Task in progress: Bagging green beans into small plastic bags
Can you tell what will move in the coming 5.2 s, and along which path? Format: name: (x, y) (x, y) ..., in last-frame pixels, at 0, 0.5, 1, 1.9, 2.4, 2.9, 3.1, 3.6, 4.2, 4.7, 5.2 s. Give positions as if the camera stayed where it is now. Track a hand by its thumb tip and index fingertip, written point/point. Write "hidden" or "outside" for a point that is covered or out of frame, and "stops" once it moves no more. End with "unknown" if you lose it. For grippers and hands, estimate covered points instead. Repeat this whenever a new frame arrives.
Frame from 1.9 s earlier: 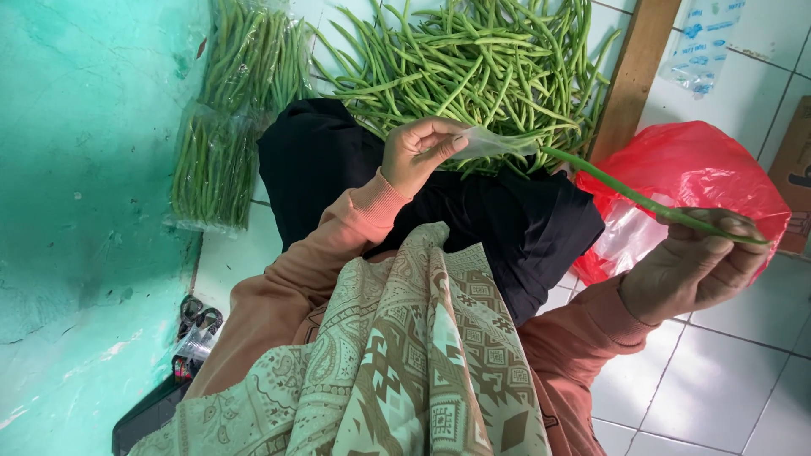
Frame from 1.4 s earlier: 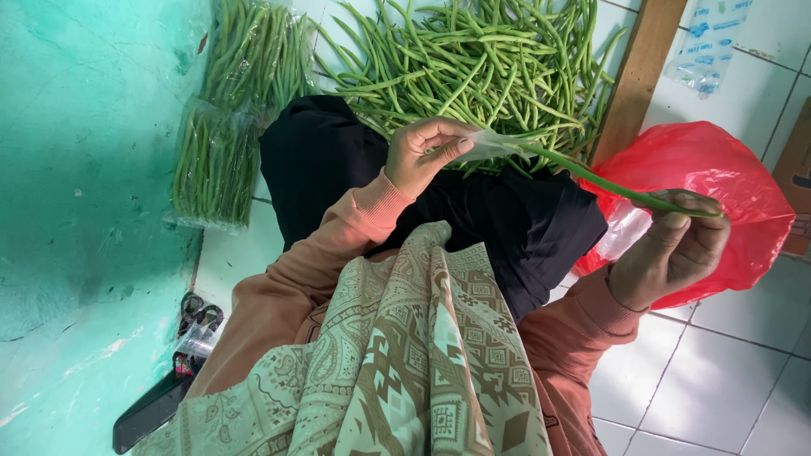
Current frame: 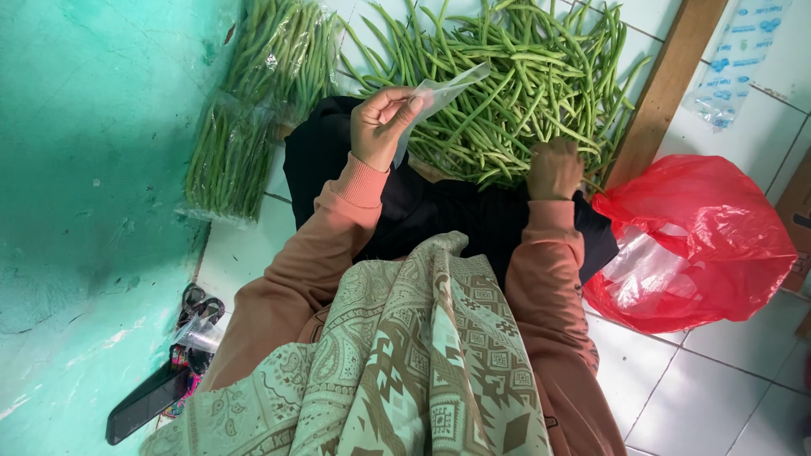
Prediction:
small clear plastic bag: (437, 98) (488, 131) (512, 157) (511, 156) (517, 162) (505, 190) (510, 183) (510, 181) (514, 172) (494, 145) (472, 119)
green bean: hidden (703, 185) (689, 216) (689, 232) (657, 206) (592, 151) (579, 142) (582, 149) (567, 158) hidden hidden
left hand: (421, 101)/(420, 92) (465, 129)/(466, 119) (494, 148)/(494, 138) (493, 155)/(492, 145) (500, 157)/(500, 148) (508, 172)/(508, 163) (499, 172)/(497, 164) (498, 174)/(497, 166) (496, 168)/(494, 162) (477, 137)/(476, 129) (452, 114)/(453, 108)
right hand: (540, 153)/(535, 153) (648, 175)/(665, 175) (616, 189)/(639, 188) (625, 201)/(639, 204) (585, 184)/(604, 182) (525, 174)/(544, 157) (641, 171)/(662, 143) (642, 143)/(677, 116) (627, 158)/(645, 162) (555, 127)/(554, 122) (496, 162)/(496, 153)

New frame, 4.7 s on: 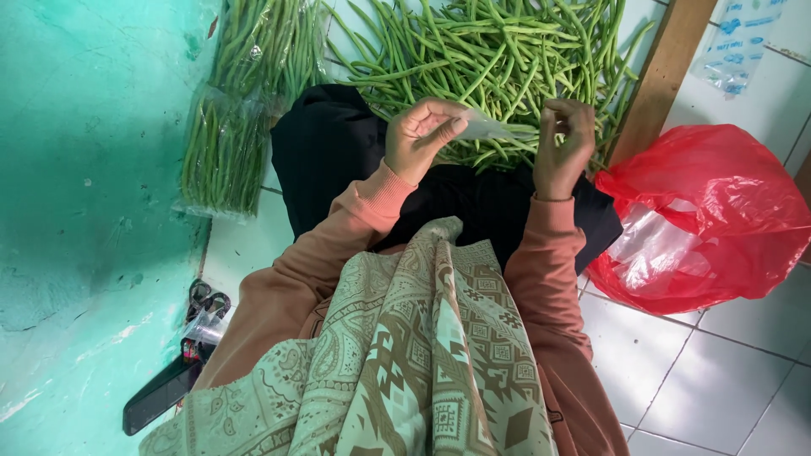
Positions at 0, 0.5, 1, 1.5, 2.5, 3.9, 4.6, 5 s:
small clear plastic bag: (484, 128) (460, 101) (475, 109) (516, 130) (570, 168) (567, 212) (540, 153) (433, 60)
green bean: hidden hidden (558, 141) (702, 199) (598, 177) hidden hidden hidden
left hand: (466, 120)/(465, 112) (437, 98)/(439, 91) (454, 104)/(453, 95) (494, 130)/(493, 120) (548, 156)/(548, 146) (577, 163)/(608, 142) (526, 204)/(529, 181) (429, 94)/(433, 73)
right hand: (551, 105)/(549, 99) (495, 146)/(494, 136) (556, 145)/(553, 136) (695, 198)/(712, 188) (641, 191)/(638, 180) (621, 197)/(602, 182) (543, 177)/(556, 161) (554, 136)/(561, 119)

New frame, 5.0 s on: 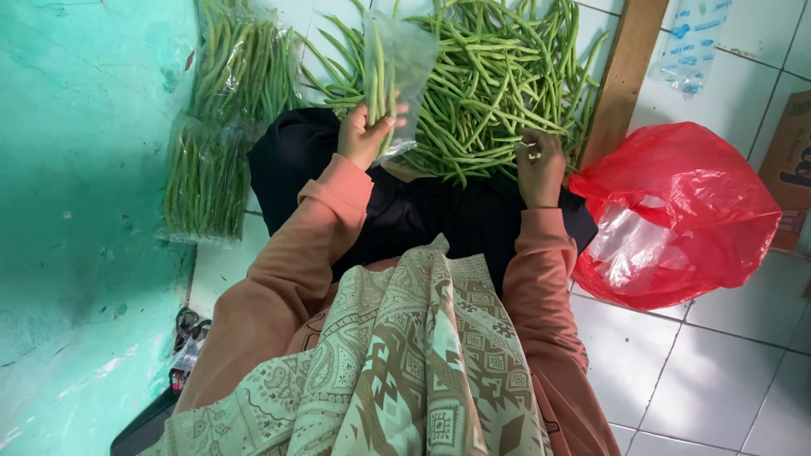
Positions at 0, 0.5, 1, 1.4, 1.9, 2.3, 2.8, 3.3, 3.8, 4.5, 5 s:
small clear plastic bag: (397, 82) (390, 89) (410, 104) (392, 113) (445, 139) (458, 152) (463, 165) (473, 186) (459, 173) (445, 126) (395, 99)
green bean: hidden hidden (447, 155) (451, 175) (559, 207) (651, 224) (618, 220) (493, 194) (474, 180) hidden hidden
left hand: (396, 114)/(398, 95) (400, 118)/(394, 91) (421, 141)/(416, 113) (405, 138)/(399, 111) (432, 172)/(431, 151) (428, 176)/(432, 164) (431, 182)/(437, 163) (439, 191)/(448, 168) (445, 192)/(447, 179) (426, 152)/(425, 137) (393, 111)/(397, 97)
right hand: (521, 146)/(525, 130) (504, 138)/(505, 132) (454, 163)/(457, 151) (478, 199)/(482, 180) (627, 224)/(615, 217) (751, 269)/(753, 248) (695, 239)/(678, 224) (524, 179)/(527, 172) (497, 179)/(501, 167) (527, 125)/(537, 109) (442, 177)/(447, 172)

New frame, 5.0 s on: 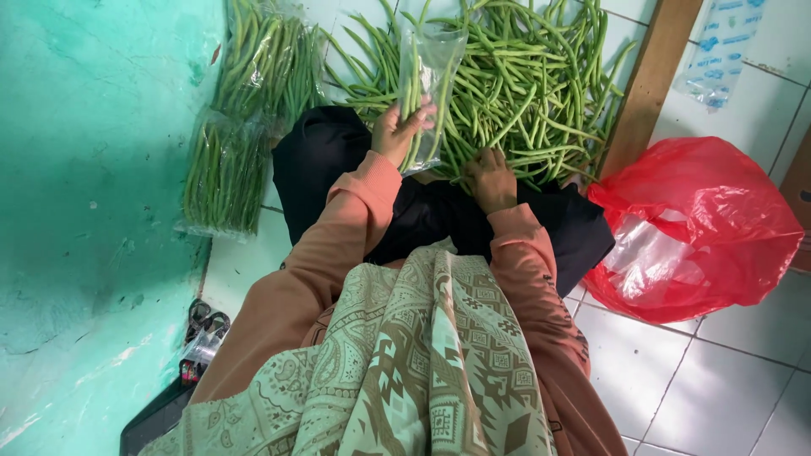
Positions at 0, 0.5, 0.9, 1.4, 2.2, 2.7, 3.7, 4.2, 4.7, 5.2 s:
small clear plastic bag: (428, 96) (477, 131) (502, 160) (505, 157) (439, 88) (425, 85) (476, 140) (493, 176) (498, 186) (492, 186)
green bean: hidden (689, 146) (682, 183) (540, 189) hidden hidden hidden hidden hidden hidden
green bean: hidden hidden hidden hidden hidden hidden (632, 176) (564, 195) (537, 197) hidden
left hand: (426, 108)/(430, 94) (461, 154)/(471, 144) (483, 184)/(491, 172) (481, 181)/(484, 167) (431, 100)/(435, 88) (427, 86)/(428, 74) (458, 156)/(464, 147) (471, 189)/(480, 173) (477, 200)/(484, 188) (476, 189)/(485, 183)
right hand: (465, 176)/(471, 172) (768, 169)/(772, 159) (762, 213)/(769, 209) (558, 189)/(558, 177) (565, 123)/(575, 106) (501, 150)/(501, 137) (685, 196)/(680, 184) (589, 188)/(590, 183) (576, 182)/(581, 173) (532, 177)/(536, 169)

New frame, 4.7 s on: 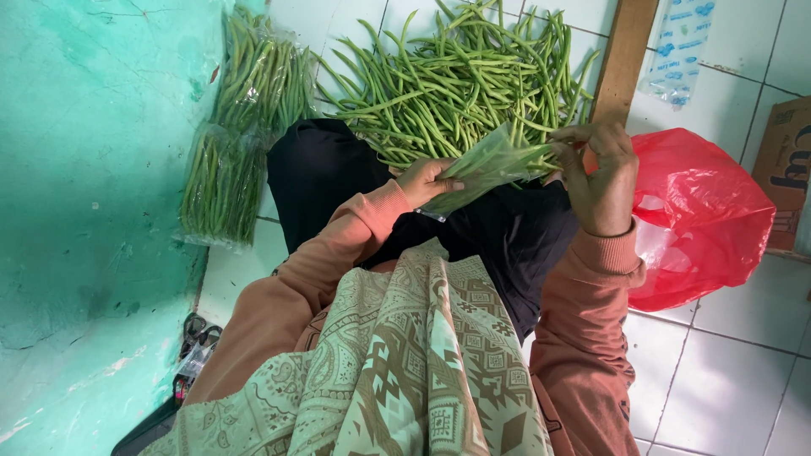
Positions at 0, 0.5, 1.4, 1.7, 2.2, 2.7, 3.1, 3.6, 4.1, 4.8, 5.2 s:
small clear plastic bag: (484, 170) (478, 167) (463, 151) (469, 151) (470, 152) (490, 142) (484, 103) (504, 122) (504, 133) stops
left hand: (465, 184)/(472, 173) (464, 177)/(473, 172) (460, 146)/(457, 136) (471, 118)/(459, 84) (484, 108)/(473, 106) (490, 91)/(487, 78) (496, 154)/(488, 131) (485, 150)/(485, 126) (540, 361)/(530, 316) (553, 359)/(521, 371) (574, 303)/(555, 308)
right hand: (551, 142)/(555, 133) (513, 147)/(516, 140) (449, 183)/(450, 177) (458, 182)/(458, 176) (461, 191)/(459, 182) (478, 182)/(479, 175) (463, 169)/(491, 136) (495, 176)/(495, 166) (500, 174)/(504, 175) stops

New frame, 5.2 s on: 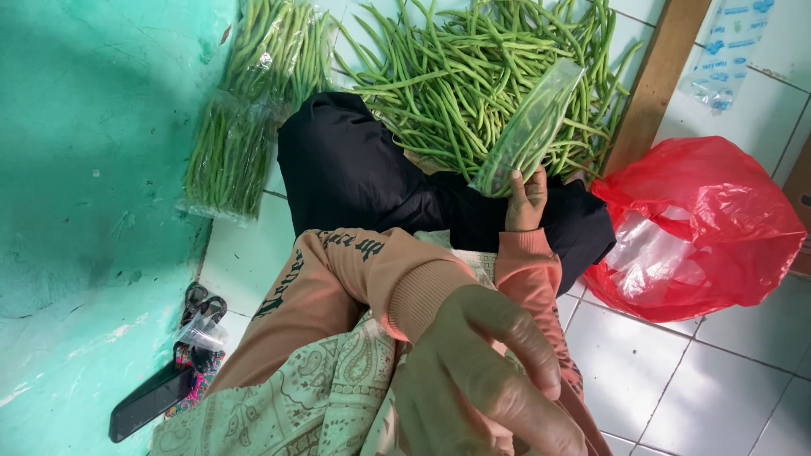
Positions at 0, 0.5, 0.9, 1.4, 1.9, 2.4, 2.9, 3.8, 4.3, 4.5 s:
small clear plastic bag: (528, 128) (538, 115) (485, 115) (441, 94) (431, 96) (440, 101) (440, 100) (463, 112) (482, 132) (483, 133)
green bean: hidden hidden hidden (570, 128) (572, 134) (598, 130) (610, 133) (627, 141) (579, 113) (535, 115)
left hand: (603, 381)/(583, 391) (546, 144)/(518, 56) (463, 142)/(470, 136) (435, 102)/(437, 87) (428, 106)/(430, 93) (436, 118)/(436, 108) (434, 119)/(432, 101) (454, 129)/(456, 114) (461, 146)/(469, 129) (463, 149)/(470, 130)
right hand: (519, 171)/(523, 166) (521, 176)/(523, 164) (482, 163)/(484, 156) (558, 161)/(562, 143) (552, 162)/(546, 156) (574, 140)/(590, 132) (596, 133)/(595, 130) (628, 140)/(629, 133) (587, 114)/(583, 106) (541, 113)/(535, 110)

